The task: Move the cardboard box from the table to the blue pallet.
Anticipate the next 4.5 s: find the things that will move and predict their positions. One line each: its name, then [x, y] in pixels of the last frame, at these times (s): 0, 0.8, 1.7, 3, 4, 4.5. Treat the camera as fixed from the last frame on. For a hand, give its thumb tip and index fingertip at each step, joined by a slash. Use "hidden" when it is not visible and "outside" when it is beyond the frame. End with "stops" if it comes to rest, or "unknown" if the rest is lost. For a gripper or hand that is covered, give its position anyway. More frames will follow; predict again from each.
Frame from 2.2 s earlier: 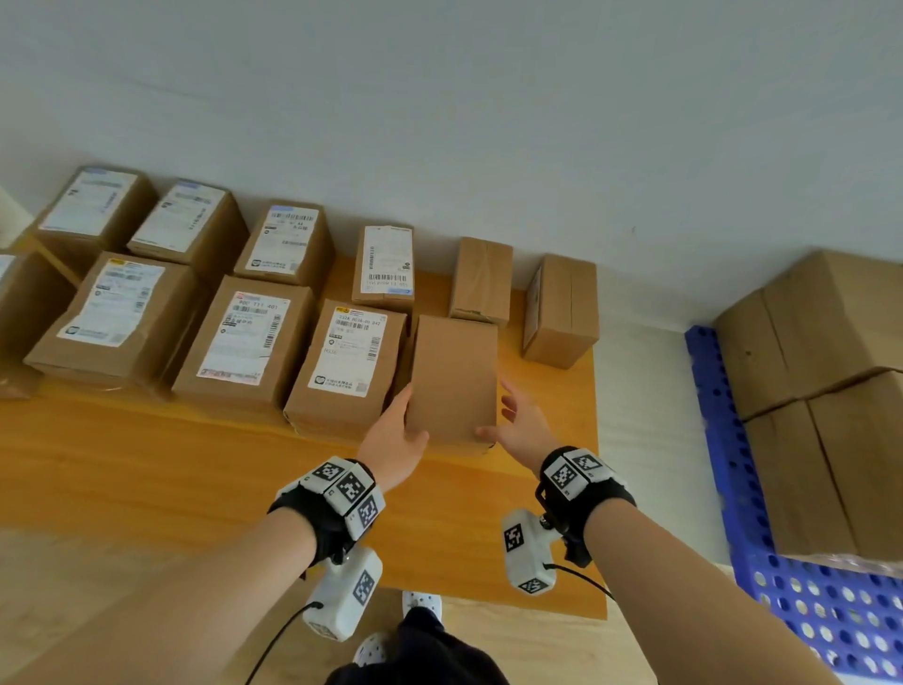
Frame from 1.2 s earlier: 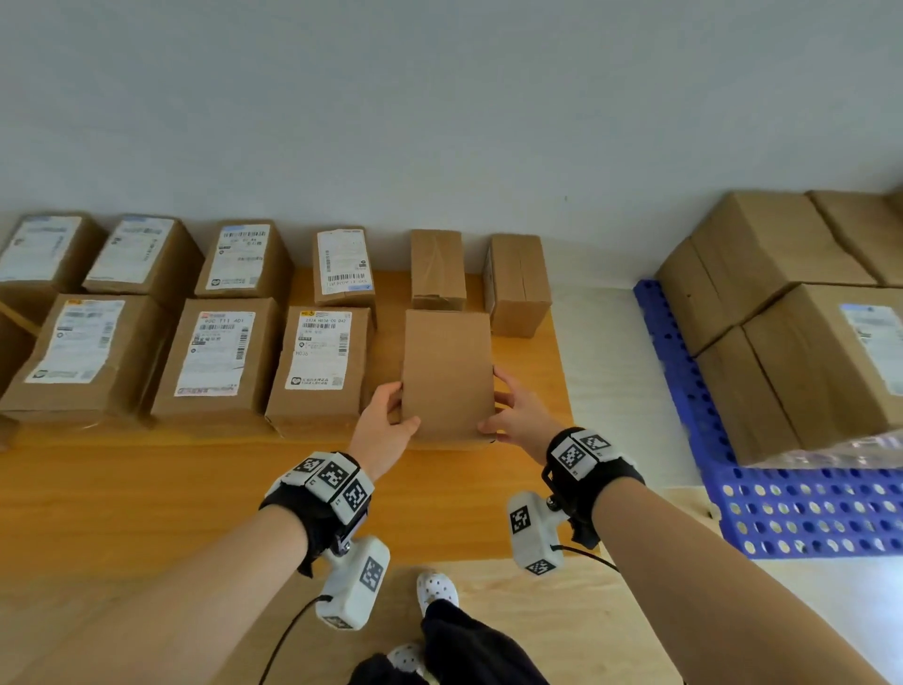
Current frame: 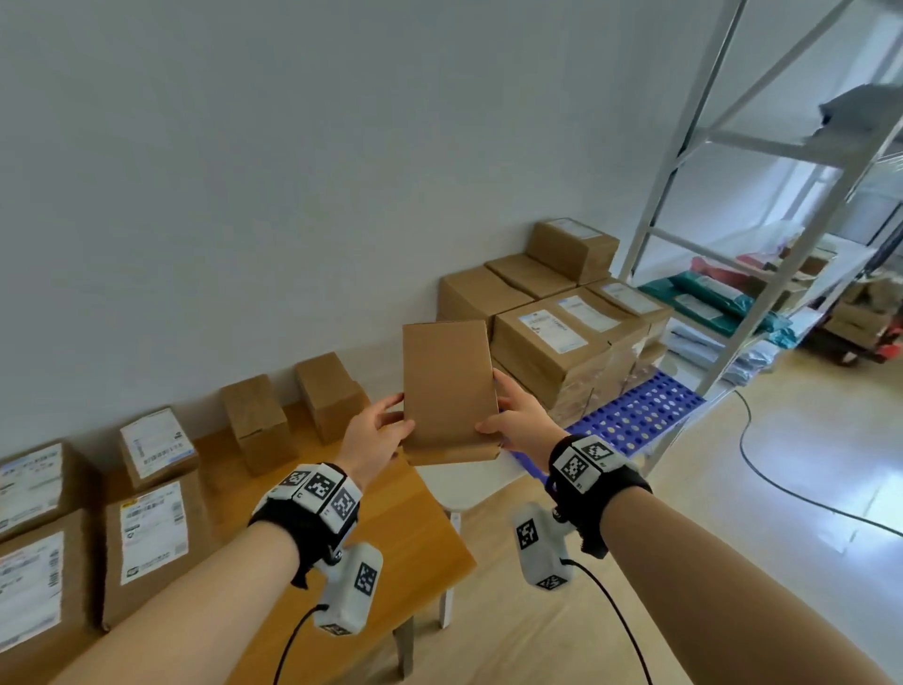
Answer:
plain brown cardboard box: [449, 388] [609, 293] [573, 250] [556, 245] stops
left hand: [413, 415]/[406, 390] [608, 322]/[565, 295] [577, 266]/[538, 251] [568, 254]/[526, 246] [548, 254]/[525, 245] [521, 326]/[494, 318]
right hand: [479, 427]/[488, 370] [641, 318]/[637, 281] [592, 266]/[590, 240] [578, 244]/[568, 231] [567, 236]/[547, 229] [539, 292]/[515, 283]

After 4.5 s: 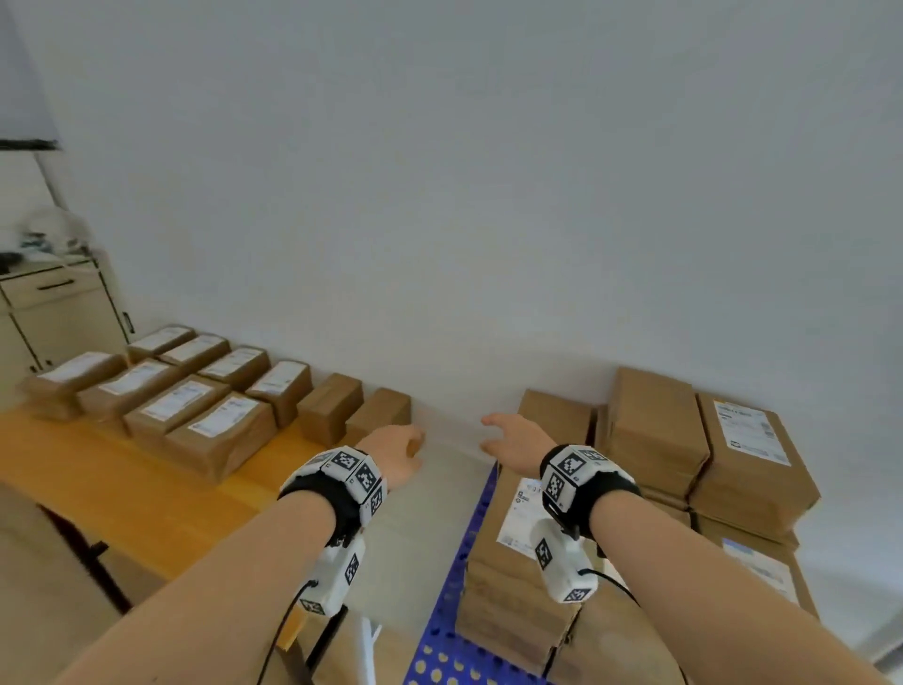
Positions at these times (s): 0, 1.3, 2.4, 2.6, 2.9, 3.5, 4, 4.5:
cardboard box with yellow-marked label: [223, 431] [223, 431] [223, 431] [225, 429] [230, 432] [233, 441] [237, 441] [246, 448]
left hand: [420, 455]/[419, 431] [114, 492]/[125, 473] [161, 439]/[181, 420] [164, 442]/[184, 421] [170, 444]/[189, 422] [174, 448]/[190, 431] [175, 445]/[195, 429] [172, 462]/[202, 437]
right hand: [481, 440]/[481, 417] [189, 471]/[208, 453] [197, 442]/[234, 425] [198, 443]/[235, 426] [201, 448]/[242, 428] [198, 462]/[246, 440] [196, 466]/[246, 442] [194, 486]/[255, 452]

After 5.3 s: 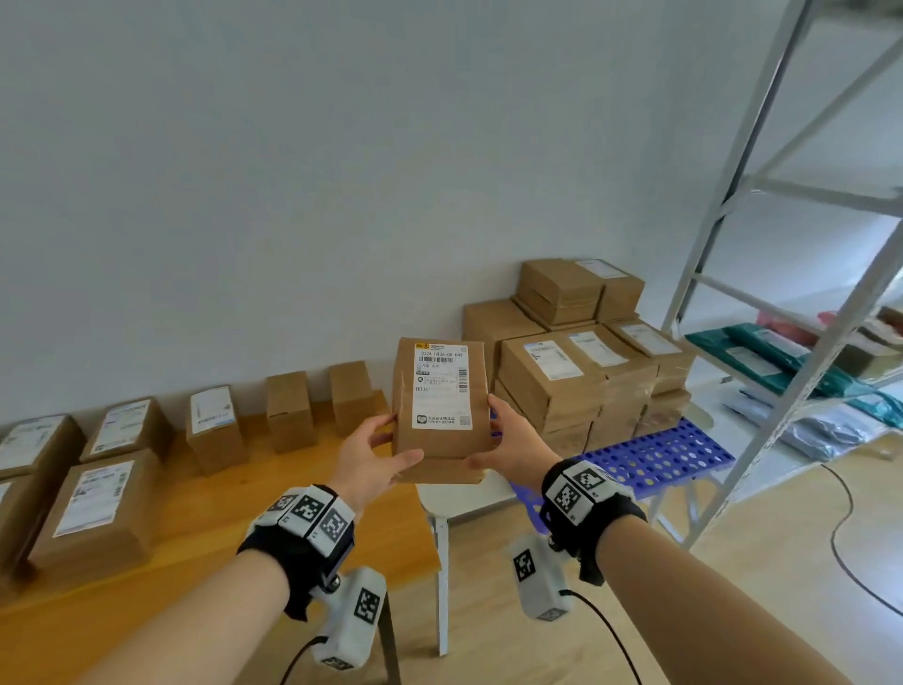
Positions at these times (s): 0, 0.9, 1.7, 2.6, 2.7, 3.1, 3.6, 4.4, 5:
cardboard box with yellow-marked label: [442, 405] [517, 312] [513, 309] [512, 310] [512, 310] [509, 306] [513, 298] stops
left hand: [423, 453]/[397, 411] [517, 327]/[494, 311] [522, 312]/[499, 303] [520, 303]/[497, 301] [519, 302]/[497, 301] [516, 300]/[496, 298] [501, 310]/[482, 304] [328, 443]/[311, 432] [147, 573]/[126, 546]
right hand: [464, 463]/[478, 396] [540, 325]/[543, 297] [540, 307]/[535, 291] [549, 300]/[542, 284] [549, 297]/[542, 283] [552, 294]/[544, 282] [534, 293]/[525, 283] [393, 399]/[387, 384] [254, 490]/[254, 471]

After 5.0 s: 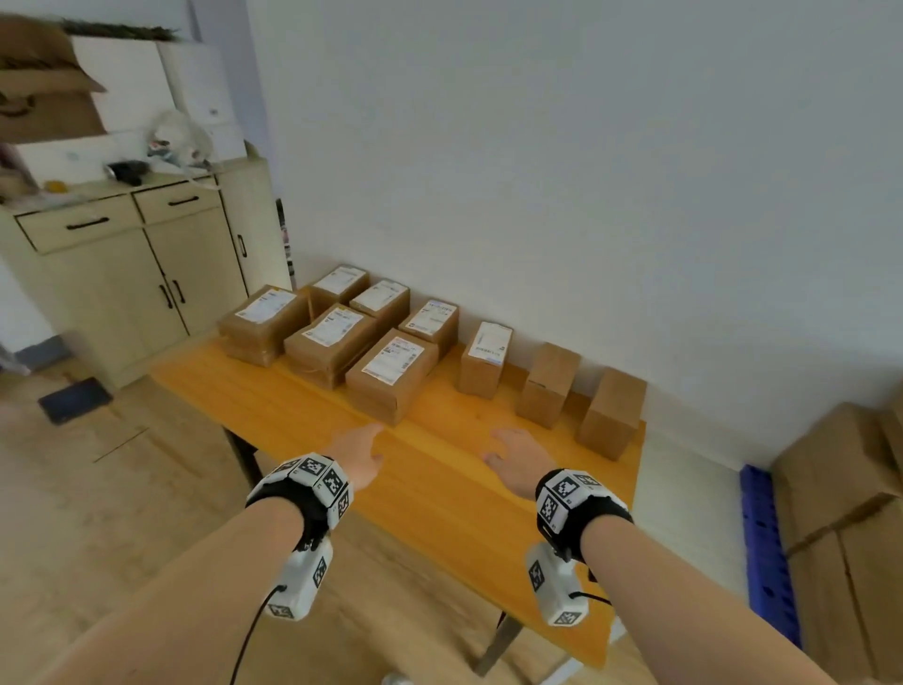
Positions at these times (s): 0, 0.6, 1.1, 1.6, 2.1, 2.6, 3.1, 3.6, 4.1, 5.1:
cardboard box with red-marked label: [392, 374] [392, 374] [392, 374] [397, 372] [401, 378] [416, 390] [476, 440] [593, 567] [866, 679] outside
left hand: [385, 452]/[385, 419] [335, 393]/[346, 372] [344, 367]/[357, 349] [360, 369]/[370, 346] [362, 374]/[371, 356] [370, 382]/[385, 363] [412, 430]/[436, 401] [503, 554]/[538, 502] [772, 637]/[805, 585] outside
right hand: [482, 448]/[490, 428] [410, 388]/[417, 378] [385, 374]/[399, 364] [385, 381]/[419, 363] [390, 388]/[422, 375] [399, 406]/[437, 391] [450, 479]/[502, 455] [572, 656]/[658, 618] outside outside

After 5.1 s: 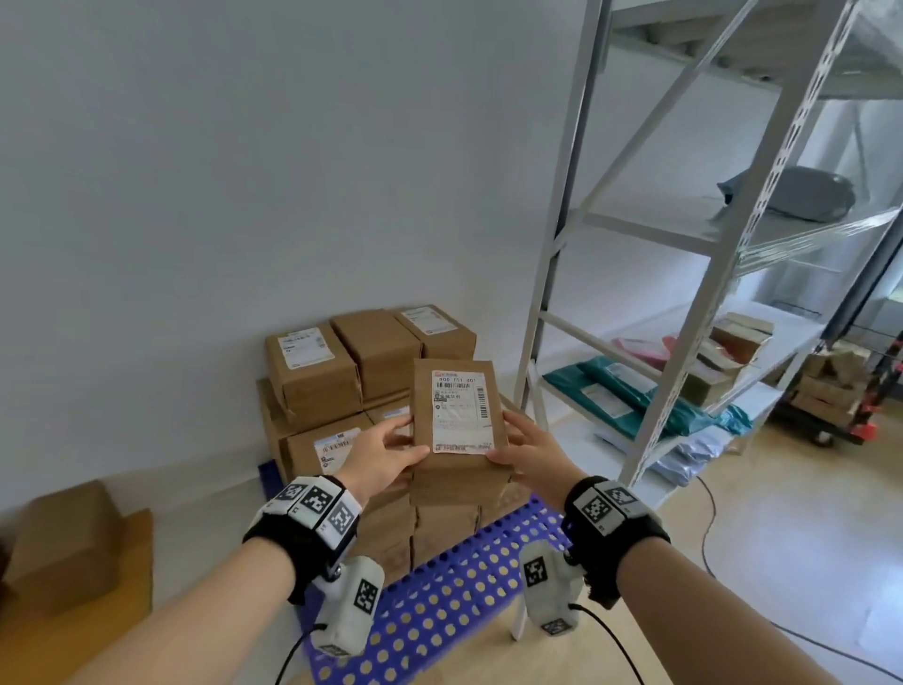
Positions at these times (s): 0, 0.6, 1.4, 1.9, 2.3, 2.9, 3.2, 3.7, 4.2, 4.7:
cardboard box with red-marked label: [459, 427] [484, 391] [476, 384] [481, 379] [482, 374] [482, 374] hidden hidden hidden hidden
left hand: [429, 447]/[416, 413] [482, 397]/[457, 381] [488, 382]/[468, 376] [477, 398]/[459, 382] [434, 462]/[407, 443] outside outside unknown
right hand: [486, 456]/[495, 415] [524, 392]/[515, 370] [519, 376]/[508, 361] [523, 372]/[501, 345] [476, 418]/[440, 390] outside/[225, 659] outside outside outside unknown

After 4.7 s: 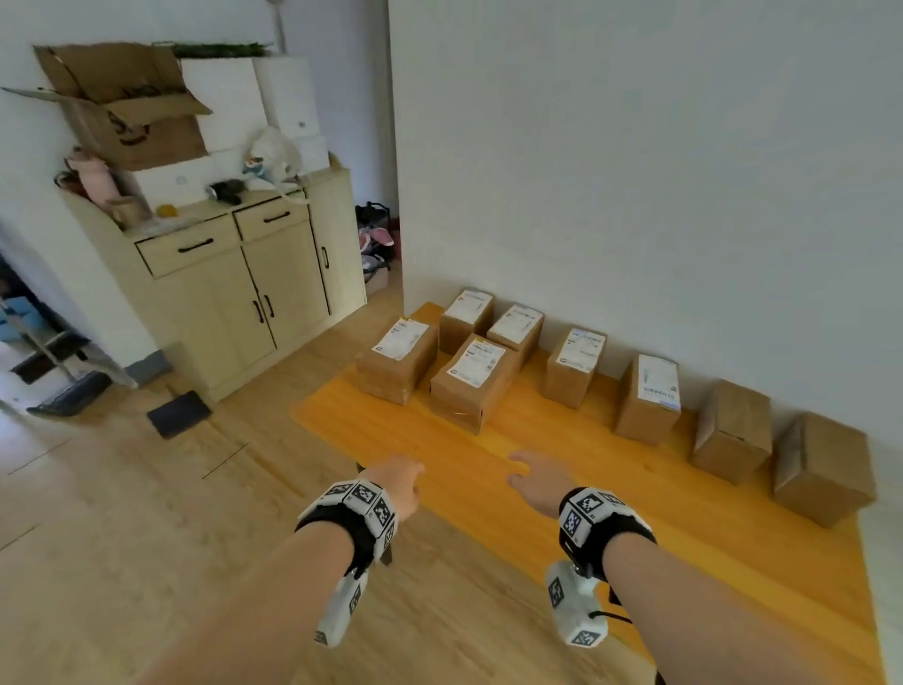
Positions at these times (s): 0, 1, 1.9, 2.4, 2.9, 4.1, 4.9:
taped cardboard box with yellow-marked label: [474, 379] [474, 376] [477, 391] [482, 391] [526, 421] outside outside
left hand: [417, 483]/[426, 460] [431, 376]/[435, 358] [453, 377]/[448, 361] [443, 382]/[445, 360] [470, 416]/[481, 386] outside outside
right hand: [507, 467]/[507, 448] [469, 383]/[489, 369] [477, 389]/[503, 379] [478, 399]/[509, 390] [516, 446]/[558, 431] outside outside

